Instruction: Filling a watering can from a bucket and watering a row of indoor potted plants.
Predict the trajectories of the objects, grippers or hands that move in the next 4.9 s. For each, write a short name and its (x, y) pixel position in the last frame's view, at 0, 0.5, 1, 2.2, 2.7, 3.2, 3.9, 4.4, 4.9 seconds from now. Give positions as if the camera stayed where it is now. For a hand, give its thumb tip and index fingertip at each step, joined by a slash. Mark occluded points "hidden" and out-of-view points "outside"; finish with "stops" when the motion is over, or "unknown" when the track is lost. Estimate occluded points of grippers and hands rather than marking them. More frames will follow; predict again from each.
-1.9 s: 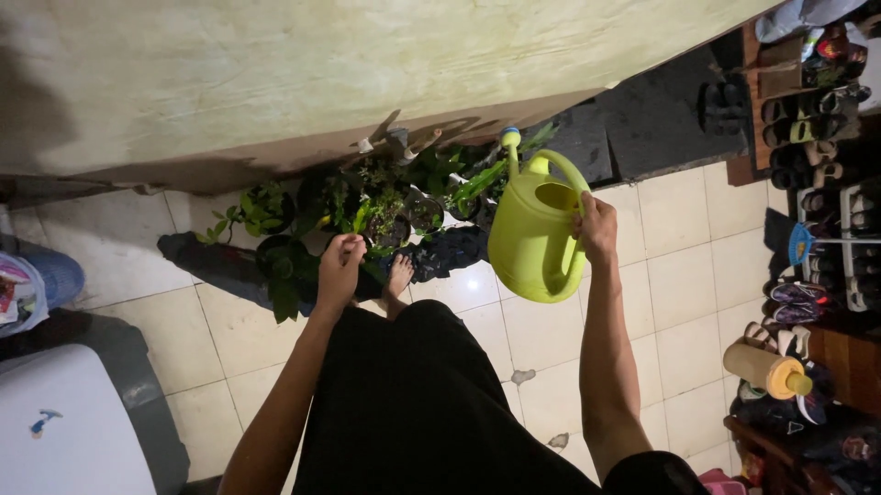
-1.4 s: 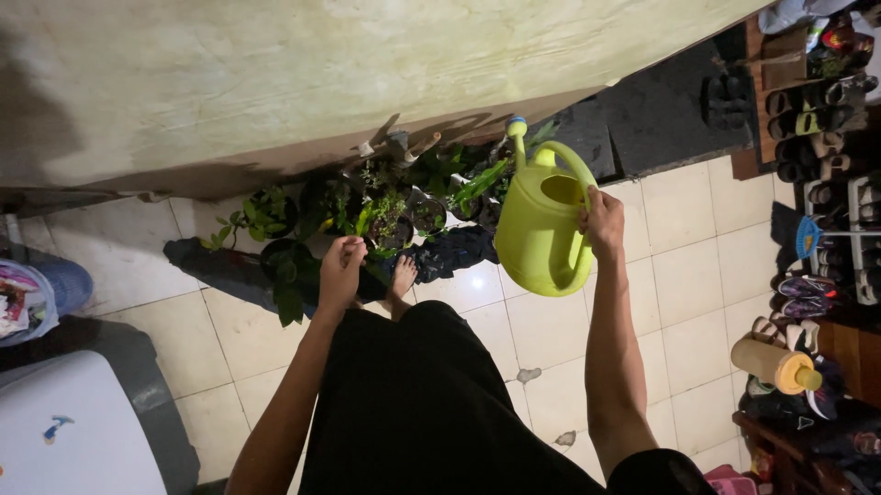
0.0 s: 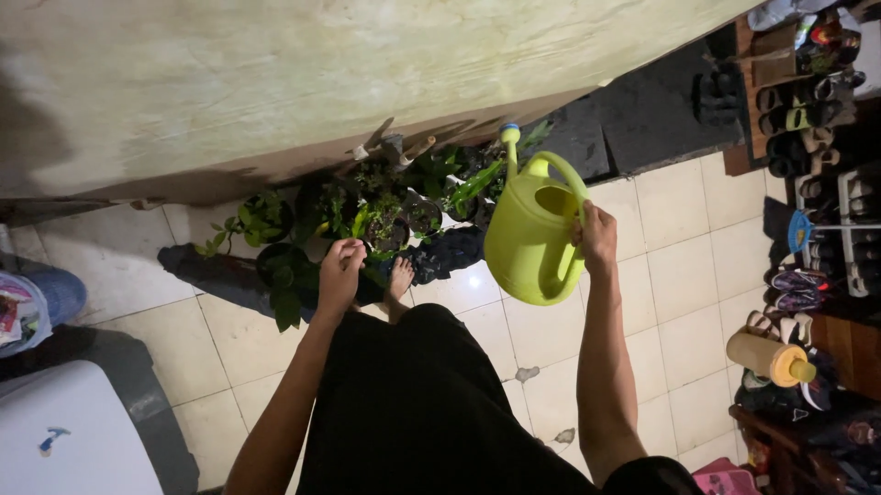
lime green watering can: (534, 235) (545, 275) (558, 293) (572, 300) (607, 275) (624, 265) stops
left hand: (362, 245)/(360, 241) (378, 245)/(375, 240) (399, 253)/(394, 248) (404, 255)/(401, 249) (451, 248)/(447, 241) (471, 234)/(465, 228) (466, 238)/(458, 232) (460, 242)/(453, 235) (457, 243)/(451, 236)
right hand: (589, 203)/(574, 216) (598, 248)/(584, 261) (609, 272)/(594, 284) (635, 289)/(617, 297) (662, 252)/(644, 264) (676, 240)/(657, 251) (676, 242)/(659, 253) (677, 237)/(660, 248) (676, 234)/(658, 246)

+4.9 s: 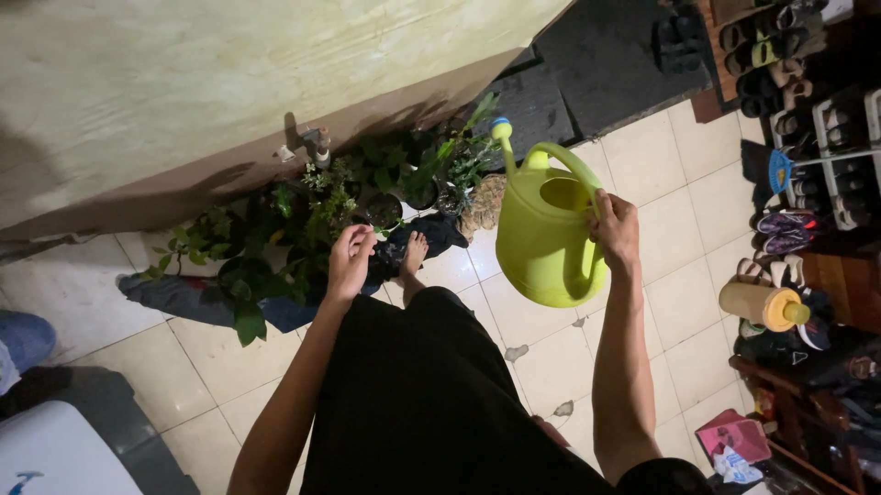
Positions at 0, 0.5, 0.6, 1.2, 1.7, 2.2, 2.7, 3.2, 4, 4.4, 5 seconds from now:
lime green watering can: (549, 232) (553, 200) (551, 190) (554, 178) (548, 170) (554, 173) (560, 166) (555, 166) (550, 168) (550, 175) (546, 189)
left hand: (374, 234)/(371, 227) (369, 230)/(364, 224) (367, 229)/(363, 223) (366, 225)/(362, 220) (362, 224)/(360, 221) (364, 215)/(363, 212) (369, 216)/(366, 212) (368, 216)/(367, 215) (366, 218)/(363, 216) stops
right hand: (600, 192)/(586, 207) (593, 151)/(584, 169) (591, 140)/(582, 161) (586, 122)/(581, 142) (578, 115)/(572, 132) (586, 118)/(580, 137) (594, 110)/(587, 127) (588, 110)/(582, 127) (583, 111)/(577, 130) (584, 120)/(577, 138) (582, 137)/(575, 157)

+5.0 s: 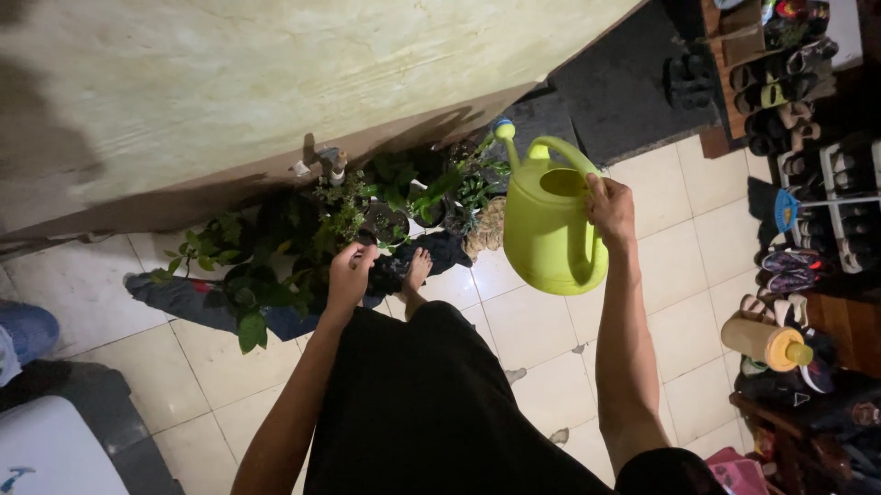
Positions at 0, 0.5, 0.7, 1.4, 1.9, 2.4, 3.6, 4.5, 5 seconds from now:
lime green watering can: (553, 223) (554, 247) (555, 248) (550, 221) (553, 216) (556, 217) (559, 216) (558, 207) (563, 209)
right hand: (592, 175)/(583, 194) (591, 199)/(582, 218) (591, 201)/(582, 216) (596, 179)/(585, 195) (595, 171)/(586, 185) (596, 167)/(588, 185) (590, 168)/(583, 184) (583, 156)/(579, 172) (587, 158)/(583, 172)

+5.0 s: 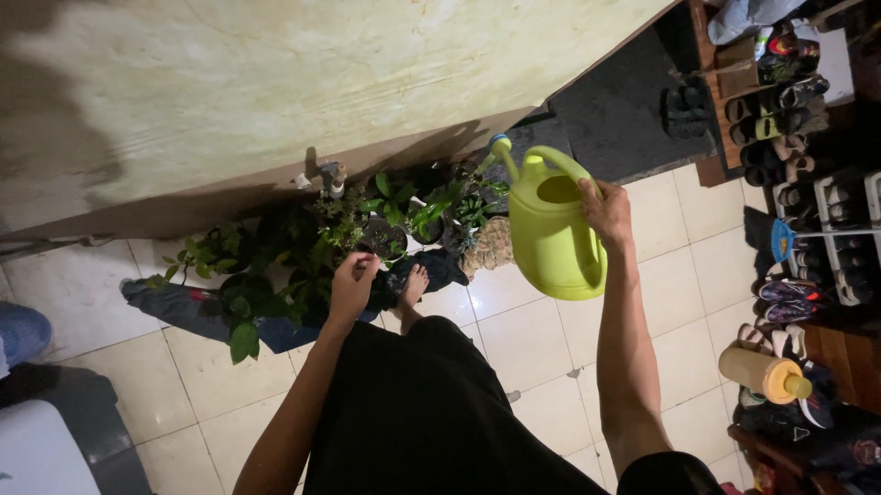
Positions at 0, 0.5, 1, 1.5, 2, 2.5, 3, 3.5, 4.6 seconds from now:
lime green watering can: (556, 228) (559, 224) (557, 221) (555, 224) (564, 224) (564, 220) (565, 223) (572, 227) (573, 234)
right hand: (580, 180)/(576, 194) (582, 177)/(581, 183) (579, 174)/(577, 183) (576, 179)/(574, 182) (582, 180)/(582, 181) (582, 178)/(585, 180) (579, 179)/(584, 180) (581, 180)/(589, 180) (579, 187)/(588, 186)

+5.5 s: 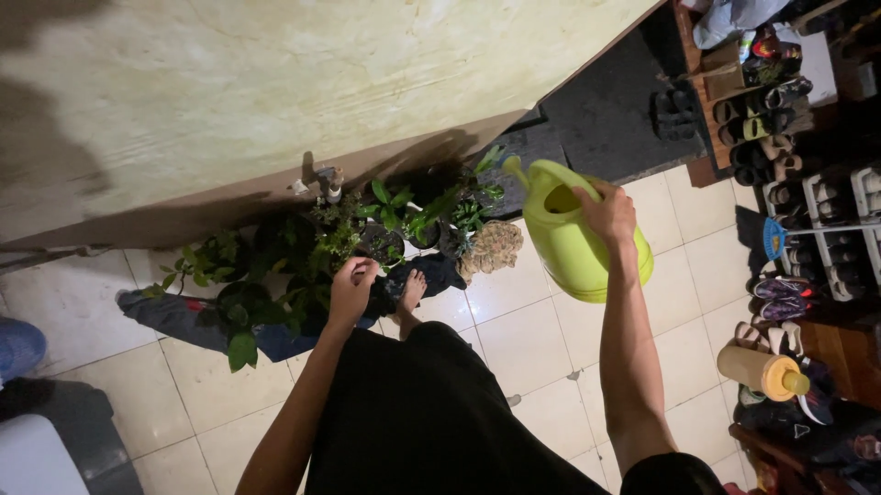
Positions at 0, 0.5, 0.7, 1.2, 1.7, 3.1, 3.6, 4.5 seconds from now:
lime green watering can: (573, 234) (569, 229) (568, 235) (571, 232) (562, 237) (511, 252) (497, 273) (462, 339)
left hand: (376, 263)/(375, 263) (375, 263)/(373, 263) (374, 264)/(374, 263) (376, 261)/(375, 260) (382, 253)/(380, 253) (375, 255)/(375, 253) (350, 266)/(350, 263) (300, 322)/(303, 315)
right hand: (574, 188)/(585, 186) (573, 184)/(583, 183) (571, 188)/(581, 186) (574, 187)/(585, 185) (568, 190)/(579, 187) (566, 215)/(556, 226) (551, 259)/(542, 267) (501, 371)/(494, 380)

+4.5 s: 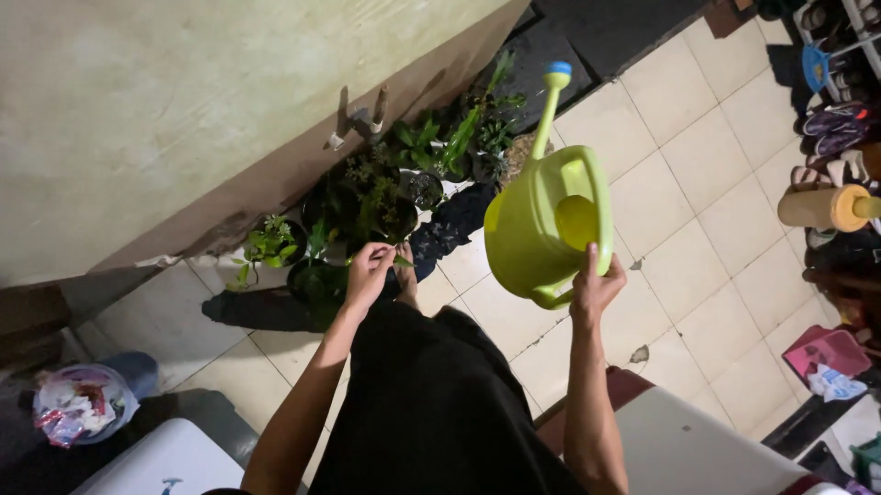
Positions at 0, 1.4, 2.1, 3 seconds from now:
lime green watering can: (546, 226) (273, 408) (38, 479) outside
left hand: (394, 249)/(392, 245) (223, 428)/(229, 417) (27, 479)/(56, 465) outside
right hand: (596, 241)/(590, 253) (295, 434)/(310, 434) outside outside

